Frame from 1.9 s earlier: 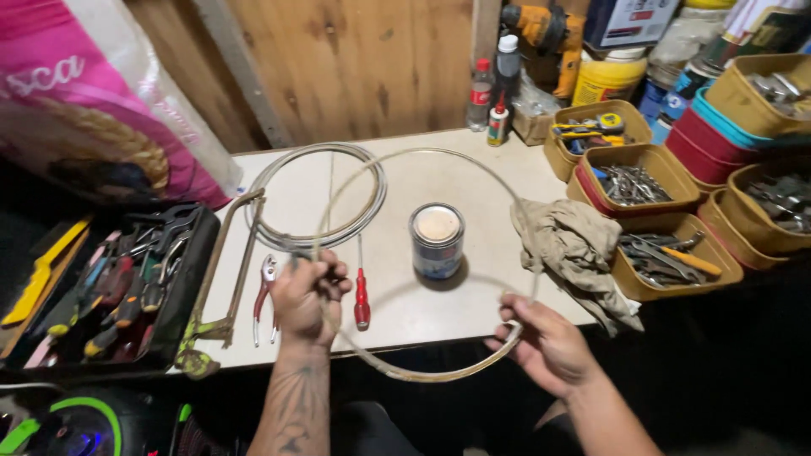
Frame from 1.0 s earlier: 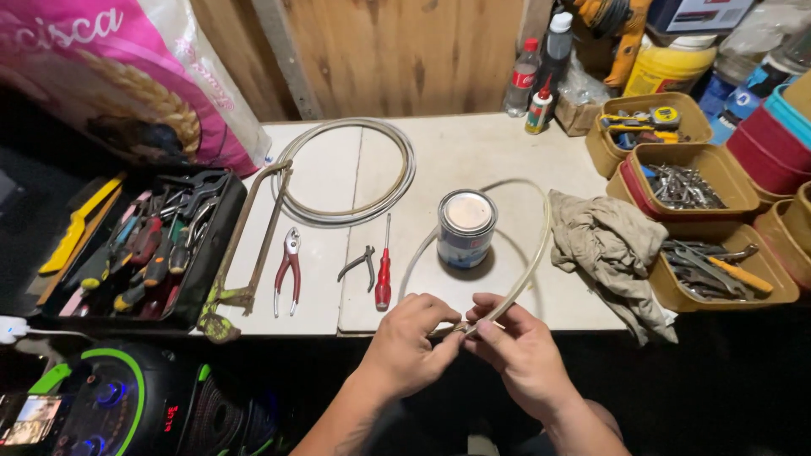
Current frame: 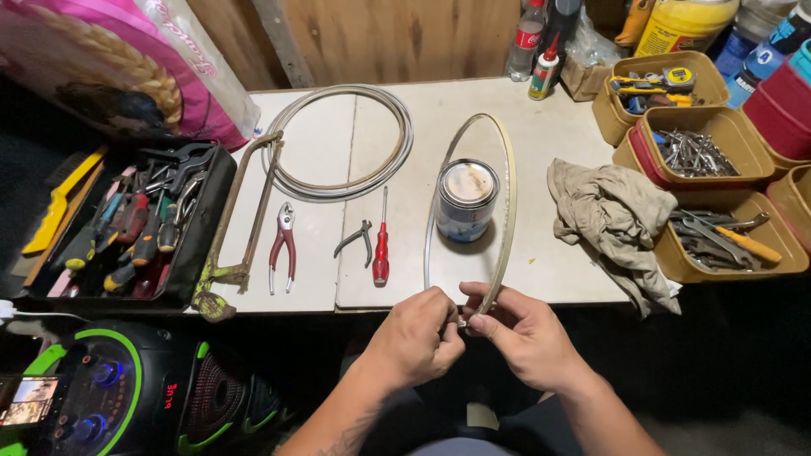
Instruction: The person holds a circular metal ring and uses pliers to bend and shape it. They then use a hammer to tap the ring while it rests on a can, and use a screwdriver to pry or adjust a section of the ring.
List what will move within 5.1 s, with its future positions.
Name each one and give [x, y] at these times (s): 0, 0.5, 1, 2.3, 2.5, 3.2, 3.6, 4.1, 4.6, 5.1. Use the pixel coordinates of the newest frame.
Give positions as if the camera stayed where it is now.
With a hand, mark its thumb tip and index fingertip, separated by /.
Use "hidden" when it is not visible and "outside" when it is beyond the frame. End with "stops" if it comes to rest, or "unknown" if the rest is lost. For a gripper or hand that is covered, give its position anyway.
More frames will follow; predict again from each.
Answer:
thin metal ring: [470, 223] [473, 222] [480, 225] [506, 223] [505, 222] [521, 234] [521, 234] [517, 241] [489, 237] [530, 214]
yellowish tape strip: hidden hidden hidden [407, 291] [407, 289] [428, 302] [449, 315] [425, 302] [377, 298] [381, 286]
left hand: [449, 325]/[445, 324] [451, 329]/[448, 326] [456, 329]/[450, 328] [359, 251]/[353, 254] [350, 250]/[344, 254] [401, 296]/[389, 285] [456, 371]/[466, 375] [395, 302]/[388, 303] [334, 285]/[328, 287] [321, 287]/[315, 280]
right hand: [472, 321]/[462, 291] [472, 333]/[492, 316] [473, 330]/[496, 322] [543, 303]/[561, 296] [539, 311]/[558, 300] [549, 310]/[567, 298] [546, 308]/[564, 294] [547, 310]/[564, 298] [524, 305]/[539, 294] [575, 320]/[600, 309]

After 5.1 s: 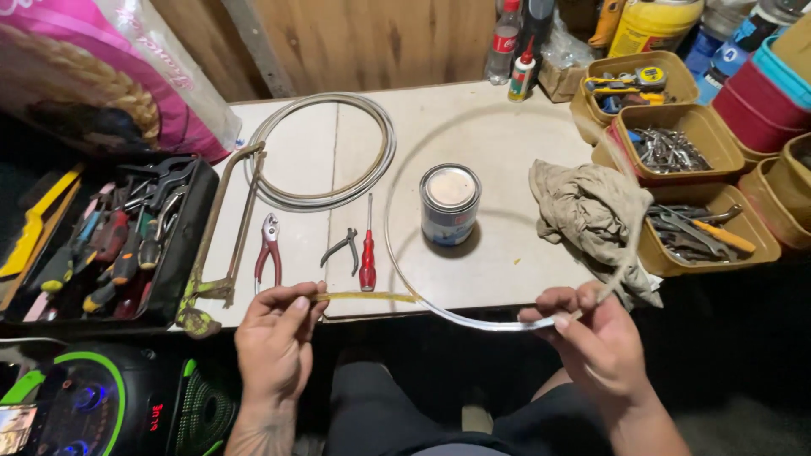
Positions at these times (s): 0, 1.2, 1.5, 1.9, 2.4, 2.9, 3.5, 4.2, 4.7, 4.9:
thin metal ring: [509, 218] [553, 194] [548, 197] [536, 207] [499, 233] [486, 240] [472, 251] stops
yellowish tape strip: [365, 296] [414, 304] [346, 341] [432, 296] [434, 299] [430, 295] hidden hidden hidden hidden
left hand: [304, 300]/[297, 293] [409, 322]/[399, 303] [433, 301]/[423, 304] [432, 303]/[434, 306] [432, 299]/[433, 306] [430, 290]/[433, 302] [437, 304]/[436, 311] [433, 310]/[438, 314] stops
right hand: [558, 321]/[582, 309] [574, 325]/[604, 322] [572, 328]/[601, 324] [575, 323]/[604, 311] [563, 322]/[577, 310] [548, 321]/[556, 309] [444, 328]/[445, 295] [432, 319]/[475, 329] stops

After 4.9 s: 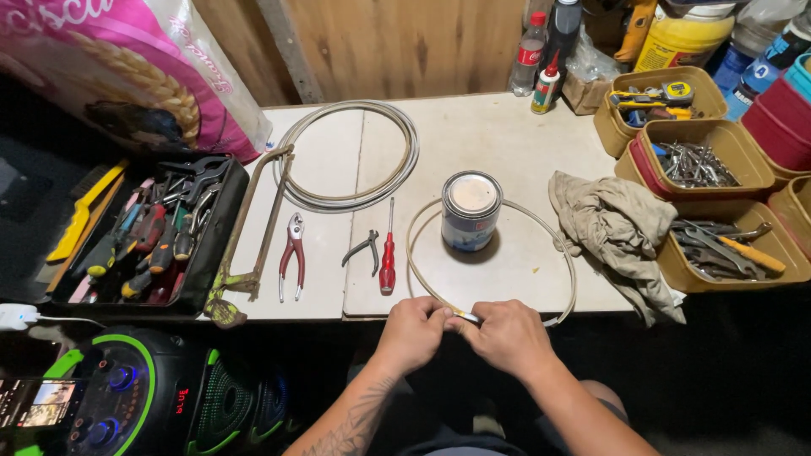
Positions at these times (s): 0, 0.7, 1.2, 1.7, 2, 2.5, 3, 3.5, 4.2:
left hand: [447, 311]/[450, 315] [452, 318]/[442, 315] [451, 315]/[438, 323] [450, 317]/[438, 329] [449, 320]/[441, 335] [452, 313]/[440, 322] [452, 309]/[440, 321] [452, 305]/[440, 319] [449, 298]/[436, 312]
right hand: [448, 321]/[488, 334] [467, 326]/[473, 326] [455, 334]/[462, 313] [460, 325]/[462, 325] [459, 325]/[464, 329] [458, 319]/[472, 322] [457, 324]/[477, 326] [453, 320]/[483, 324] [456, 313]/[486, 321]

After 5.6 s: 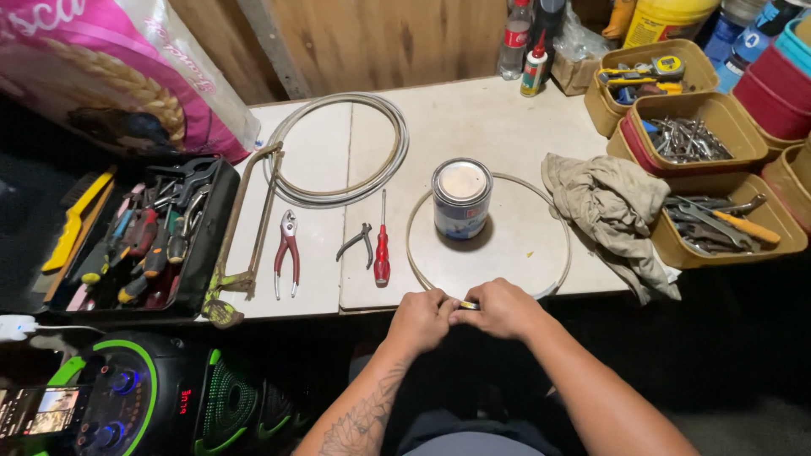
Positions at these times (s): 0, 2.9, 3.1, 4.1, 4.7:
beige cloth rag: [607, 215] [626, 225] [676, 271] [684, 313] [622, 219]
left hand: [453, 301]/[450, 307] [644, 223]/[623, 236] [672, 276]/[663, 256] [692, 382]/[676, 305] [435, 341]/[428, 317]
right hand: [452, 318]/[467, 313] [776, 174]/[762, 143] [631, 196]/[624, 174] [741, 272]/[718, 276] [637, 194]/[640, 175]

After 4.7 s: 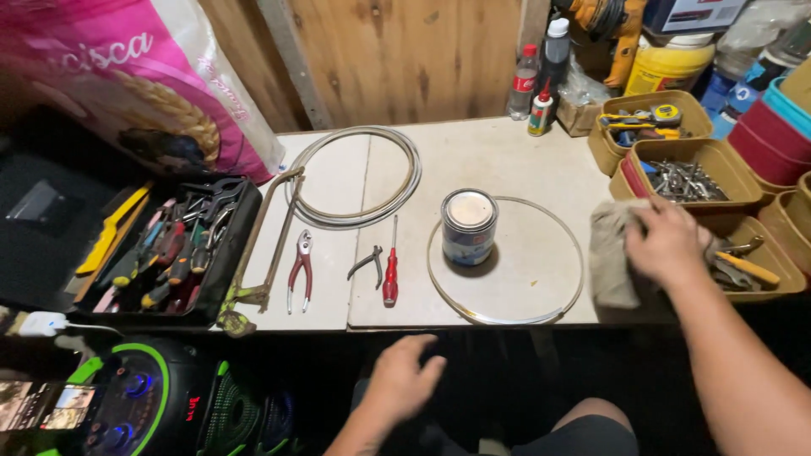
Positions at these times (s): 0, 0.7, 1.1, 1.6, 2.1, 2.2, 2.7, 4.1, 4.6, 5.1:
thin metal ring: [504, 261] [502, 258] [502, 256] [500, 250] [496, 246] stops
red-handled screwdriver: [392, 265] [392, 265] [392, 265] [392, 265] [392, 265] [392, 265] [392, 265] [413, 289] [414, 290] [450, 282]
left hand: [441, 359]/[434, 337] [414, 296]/[400, 272] [413, 305]/[404, 279] [398, 282]/[384, 270] [393, 269]/[373, 253] [398, 267]/[381, 256] [389, 277]/[378, 261] [400, 301]/[399, 290] [401, 299]/[400, 287] [431, 280]/[433, 276]
right hand: [637, 230]/[640, 212] [478, 330]/[481, 313] [456, 306]/[461, 300] [461, 303]/[459, 295] [461, 298]/[461, 296] [465, 298]/[464, 297] stops

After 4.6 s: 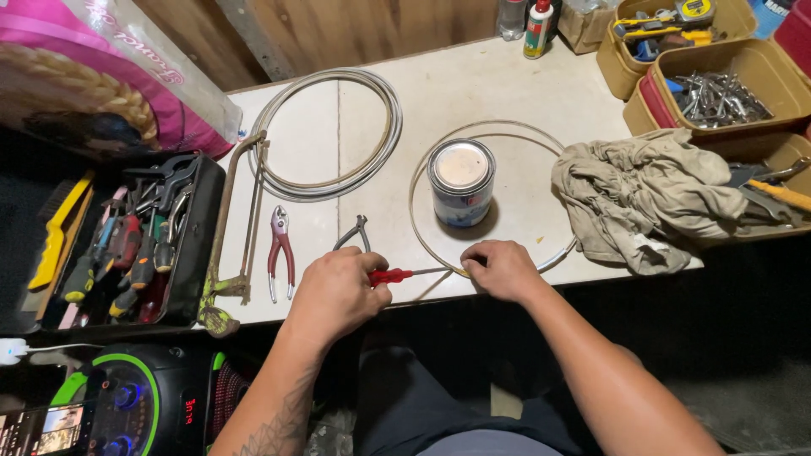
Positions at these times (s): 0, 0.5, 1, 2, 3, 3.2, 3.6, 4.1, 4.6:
thin metal ring: [495, 201] [494, 202] [493, 202] [479, 204] stops
red-handled screwdriver: [400, 275] [441, 264] [427, 262] [399, 257] stops
left hand: [386, 287]/[385, 271] [418, 264]/[421, 256] [433, 257]/[434, 253] [382, 259]/[387, 245] [378, 258]/[385, 244] [378, 257]/[385, 244] [379, 256]/[386, 243] stops

